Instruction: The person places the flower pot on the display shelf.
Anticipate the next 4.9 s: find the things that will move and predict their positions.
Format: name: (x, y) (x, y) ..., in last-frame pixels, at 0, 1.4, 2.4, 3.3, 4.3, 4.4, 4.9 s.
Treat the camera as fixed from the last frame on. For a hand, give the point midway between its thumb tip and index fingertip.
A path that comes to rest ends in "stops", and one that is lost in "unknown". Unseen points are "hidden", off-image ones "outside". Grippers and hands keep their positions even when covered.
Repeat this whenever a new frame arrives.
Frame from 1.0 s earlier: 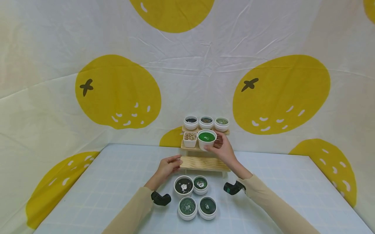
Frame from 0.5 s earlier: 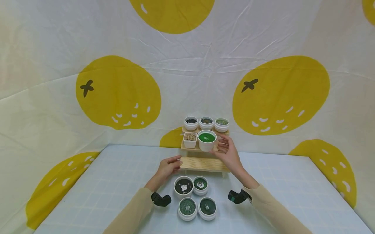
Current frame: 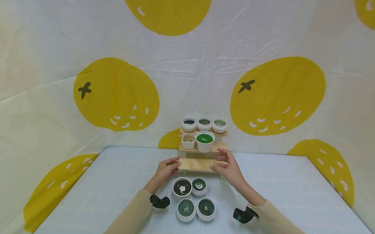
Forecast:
round white pot with dark green filling: (206, 209) (206, 209) (205, 209) (206, 209) (219, 200) (222, 198) (233, 189)
right hand: (214, 158) (211, 205) (204, 210) (204, 211) (218, 203) (220, 201) (232, 192)

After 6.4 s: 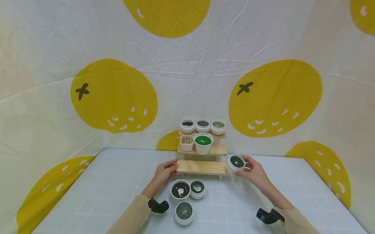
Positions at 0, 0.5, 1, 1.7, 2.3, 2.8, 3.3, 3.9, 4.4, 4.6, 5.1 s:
round white pot with dark green filling: (237, 163) (230, 155) (226, 149) (224, 147) (222, 145) stops
right hand: (236, 165) (230, 156) (227, 149) (224, 147) (224, 146) (224, 145) (226, 146) (226, 153) (218, 166) (215, 171) (207, 183)

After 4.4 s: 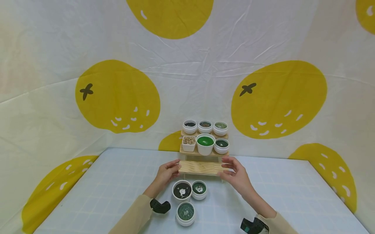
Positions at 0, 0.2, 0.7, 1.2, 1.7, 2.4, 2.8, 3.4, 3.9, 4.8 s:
right hand: (220, 167) (217, 172) (209, 183) (205, 190) (205, 192) (200, 191) (199, 191) (199, 191) (199, 193) (199, 195)

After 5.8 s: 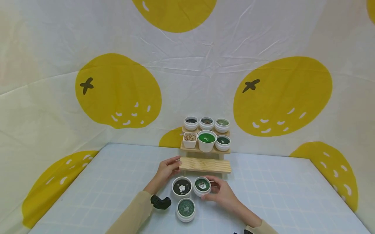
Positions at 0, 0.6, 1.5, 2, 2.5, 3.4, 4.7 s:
round white pot with white-patched green filling: (202, 186) (200, 176) (193, 162) (192, 161) (191, 161) (189, 158) (188, 159)
right hand: (202, 189) (200, 178) (193, 164) (191, 162) (194, 162) (193, 161) (195, 180)

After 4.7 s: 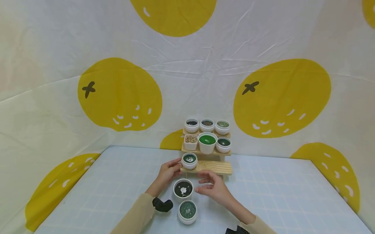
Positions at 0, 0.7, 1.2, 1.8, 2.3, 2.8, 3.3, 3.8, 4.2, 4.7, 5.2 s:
round white pot with speckled teal filling: (187, 211) (187, 211) (187, 211) (187, 211) (186, 212) (186, 212) (185, 213) (186, 213) (191, 209) (198, 201) (205, 189)
right hand: (196, 182) (196, 200) (193, 209) (189, 213) (187, 215) (185, 215) (185, 215) (185, 215) (190, 212) (198, 204) (204, 192)

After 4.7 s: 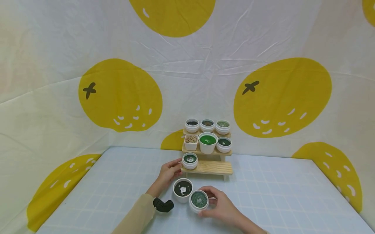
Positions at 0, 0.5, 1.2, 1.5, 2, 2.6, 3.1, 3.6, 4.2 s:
round white pot with speckled teal filling: (199, 201) (206, 189) (208, 177) (209, 172) (209, 168) (208, 165) (208, 164) stops
right hand: (198, 204) (205, 192) (208, 179) (208, 174) (208, 169) (207, 167) (208, 166) (210, 165) (213, 164)

